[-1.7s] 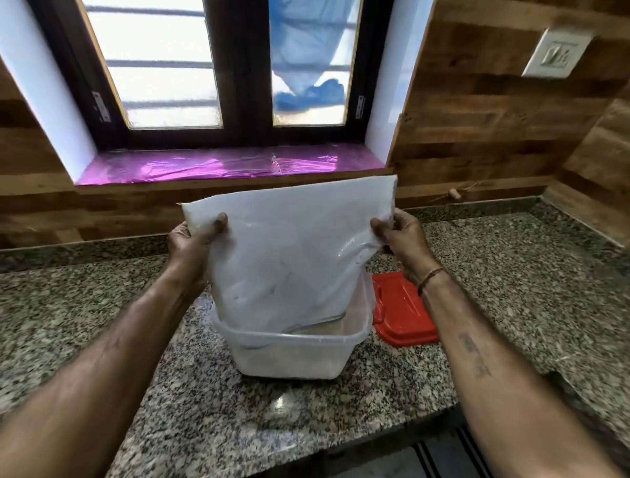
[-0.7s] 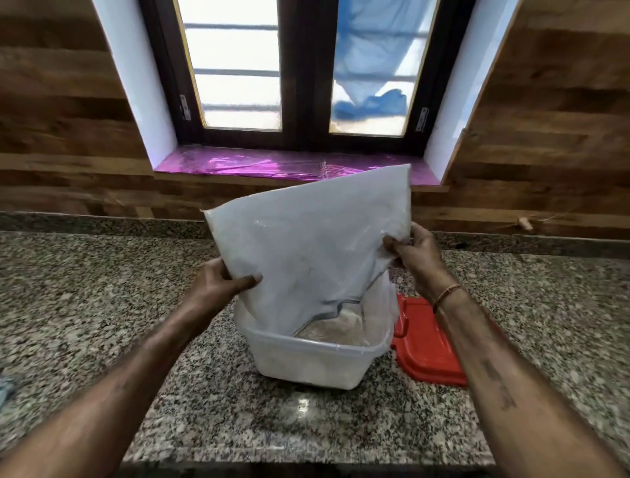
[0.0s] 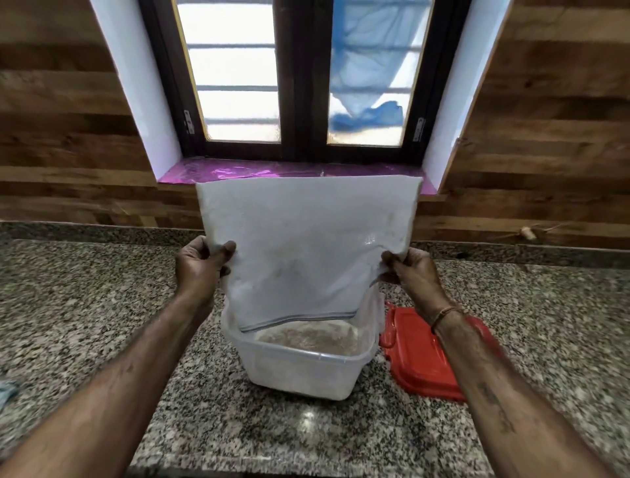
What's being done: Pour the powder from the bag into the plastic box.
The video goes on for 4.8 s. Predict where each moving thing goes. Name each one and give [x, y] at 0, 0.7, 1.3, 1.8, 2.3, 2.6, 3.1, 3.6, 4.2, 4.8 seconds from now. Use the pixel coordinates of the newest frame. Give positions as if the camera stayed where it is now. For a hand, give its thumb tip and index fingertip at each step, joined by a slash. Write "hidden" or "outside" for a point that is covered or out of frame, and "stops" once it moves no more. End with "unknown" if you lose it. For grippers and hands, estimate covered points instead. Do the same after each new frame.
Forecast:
translucent white plastic bag: [307, 248] [307, 252] [305, 254] [304, 256] [308, 258] [305, 260] [301, 253] [308, 257] [296, 260] [313, 257]
left hand: [233, 244]/[227, 245] [241, 273]/[238, 266] [232, 254]/[238, 257] [235, 254]/[231, 257] [277, 223]/[262, 163] [270, 203]/[278, 205] [276, 198]/[281, 197] [279, 206]/[289, 208] [274, 206]/[285, 209] [256, 233]/[201, 207]
right hand: [383, 252]/[380, 253] [382, 259]/[381, 254] [374, 265]/[377, 267] [373, 265]/[374, 262] [370, 270]/[370, 263] [367, 268]/[369, 261] [356, 264]/[398, 254] [303, 294]/[291, 263] [354, 264]/[397, 245] [406, 248]/[406, 248]

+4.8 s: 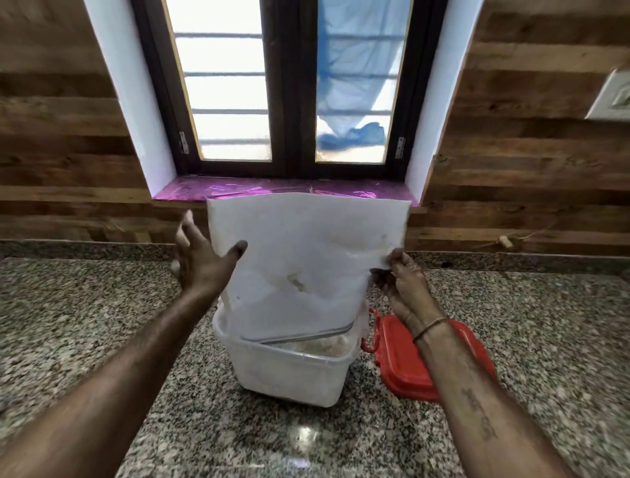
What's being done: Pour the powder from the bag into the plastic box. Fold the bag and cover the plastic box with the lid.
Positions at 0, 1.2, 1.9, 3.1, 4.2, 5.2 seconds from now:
translucent white plastic bag: [301, 264] [299, 258] [247, 242] [164, 363] [134, 360] [134, 360]
clear plastic box: [290, 360] [290, 360] [290, 360] [290, 360] [290, 360] [298, 317]
red plastic lid: [430, 358] [430, 358] [430, 358] [430, 358] [430, 358] [417, 358]
left hand: [248, 242]/[196, 219] [231, 269]/[230, 268] [160, 230]/[148, 235] [55, 366]/[69, 355] [237, 268]/[221, 252] [382, 299]/[370, 292]
right hand: [386, 253]/[387, 253] [372, 258]/[364, 265] [298, 214]/[295, 225] [191, 356]/[204, 356] [263, 255]/[277, 240] [432, 366]/[471, 345]

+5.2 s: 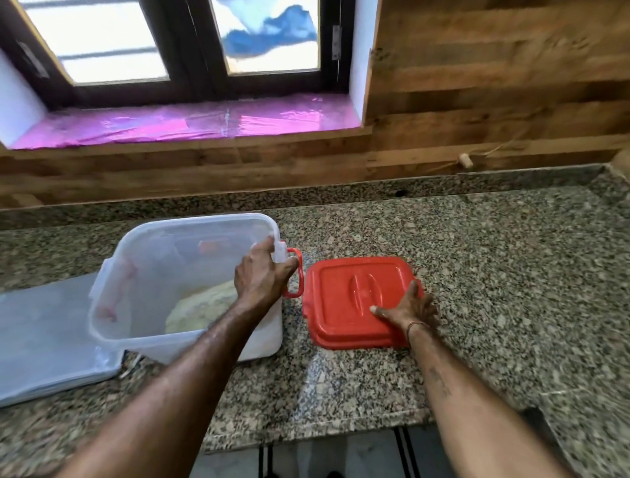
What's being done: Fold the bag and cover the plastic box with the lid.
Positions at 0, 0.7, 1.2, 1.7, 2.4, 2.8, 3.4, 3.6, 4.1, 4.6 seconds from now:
clear plastic box: [192, 291] [189, 287] [177, 324] [177, 324] [177, 324] [177, 324] [177, 324] [177, 324] [179, 342] [213, 243]
red plastic lid: [361, 301] [369, 291] [355, 231] [196, 250] [192, 270] [191, 270] [190, 270] [191, 269] [195, 267] [213, 186]
left hand: [295, 256]/[283, 248] [295, 250]/[282, 249] [271, 201]/[250, 192] [116, 239]/[91, 230] [120, 260]/[99, 257] [115, 254]/[92, 266] [105, 254]/[82, 248] [109, 254]/[93, 248] [125, 259]/[115, 268] [160, 168]/[157, 188]
right hand: [370, 313]/[414, 285] [410, 285]/[419, 286] [407, 237]/[407, 237] [235, 230]/[264, 226] [239, 246]/[272, 247] [237, 242]/[281, 253] [251, 240]/[279, 237] [253, 241]/[284, 223] [253, 243]/[272, 258] [263, 174]/[269, 187]

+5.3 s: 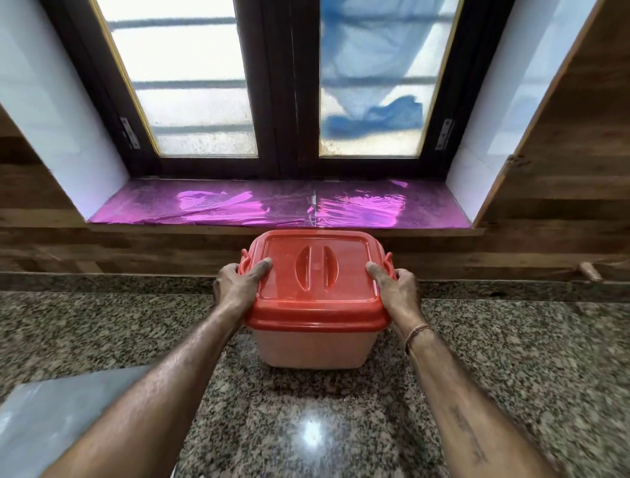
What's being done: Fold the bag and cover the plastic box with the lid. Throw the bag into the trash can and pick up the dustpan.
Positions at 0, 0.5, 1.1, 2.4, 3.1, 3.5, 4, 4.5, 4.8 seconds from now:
translucent white plastic bag: [64, 414] [64, 414] [102, 447] [120, 472] [120, 459] [112, 427] outside outside outside
clear plastic box: [315, 340] [319, 327] stops
left hand: [268, 256]/[255, 270] [206, 335]/[177, 316] outside [34, 446]/[19, 462] [21, 420]/[20, 441] outside outside outside outside
right hand: [368, 263]/[374, 276] [322, 327]/[364, 306] outside outside [154, 431]/[140, 442] [133, 450]/[140, 470] outside outside outside

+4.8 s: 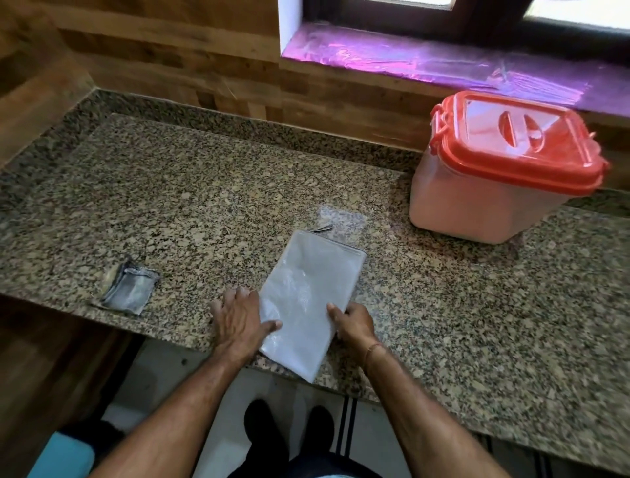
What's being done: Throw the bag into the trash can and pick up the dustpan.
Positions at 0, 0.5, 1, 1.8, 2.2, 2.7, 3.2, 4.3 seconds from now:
translucent white plastic bag: [307, 301] [303, 288] [201, 287] outside outside outside outside outside
turquoise dustpan: [61, 457] [61, 457] [61, 457] [61, 457] [61, 457] [61, 457] [92, 433] [84, 440]
left hand: [282, 321]/[256, 299] [270, 279]/[268, 288] [155, 297]/[163, 311] outside outside outside outside outside
right hand: [328, 306]/[327, 312] [341, 283]/[335, 287] [245, 279]/[246, 297] outside outside outside outside outside

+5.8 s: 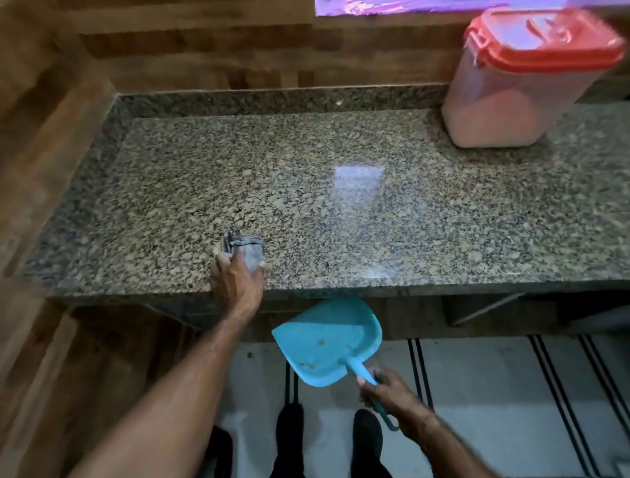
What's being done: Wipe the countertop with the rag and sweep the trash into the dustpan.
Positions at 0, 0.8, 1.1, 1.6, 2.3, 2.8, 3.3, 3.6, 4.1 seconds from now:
turquoise dustpan: [328, 341] [339, 325] [392, 320] [494, 329] [601, 334] [597, 307] [559, 266] [554, 269] [569, 270]
gray rag: [244, 252] [262, 234] [354, 258] [341, 245] [442, 250] [412, 220] [450, 172] [551, 206] [559, 194]
left hand: [261, 263]/[242, 252] [270, 243]/[263, 227] [349, 254]/[345, 259] [338, 253]/[333, 251] [424, 250]/[411, 250] [398, 224]/[387, 229] [441, 181]/[436, 182] [538, 232]/[534, 239] [546, 215]/[540, 225]
right hand: [361, 384]/[363, 391] [369, 397]/[373, 406] [396, 389]/[399, 395] [449, 393]/[452, 399] [498, 393]/[502, 401] [509, 378]/[509, 383] [514, 359]/[514, 361] [518, 360]/[513, 367] [522, 361]/[523, 366]

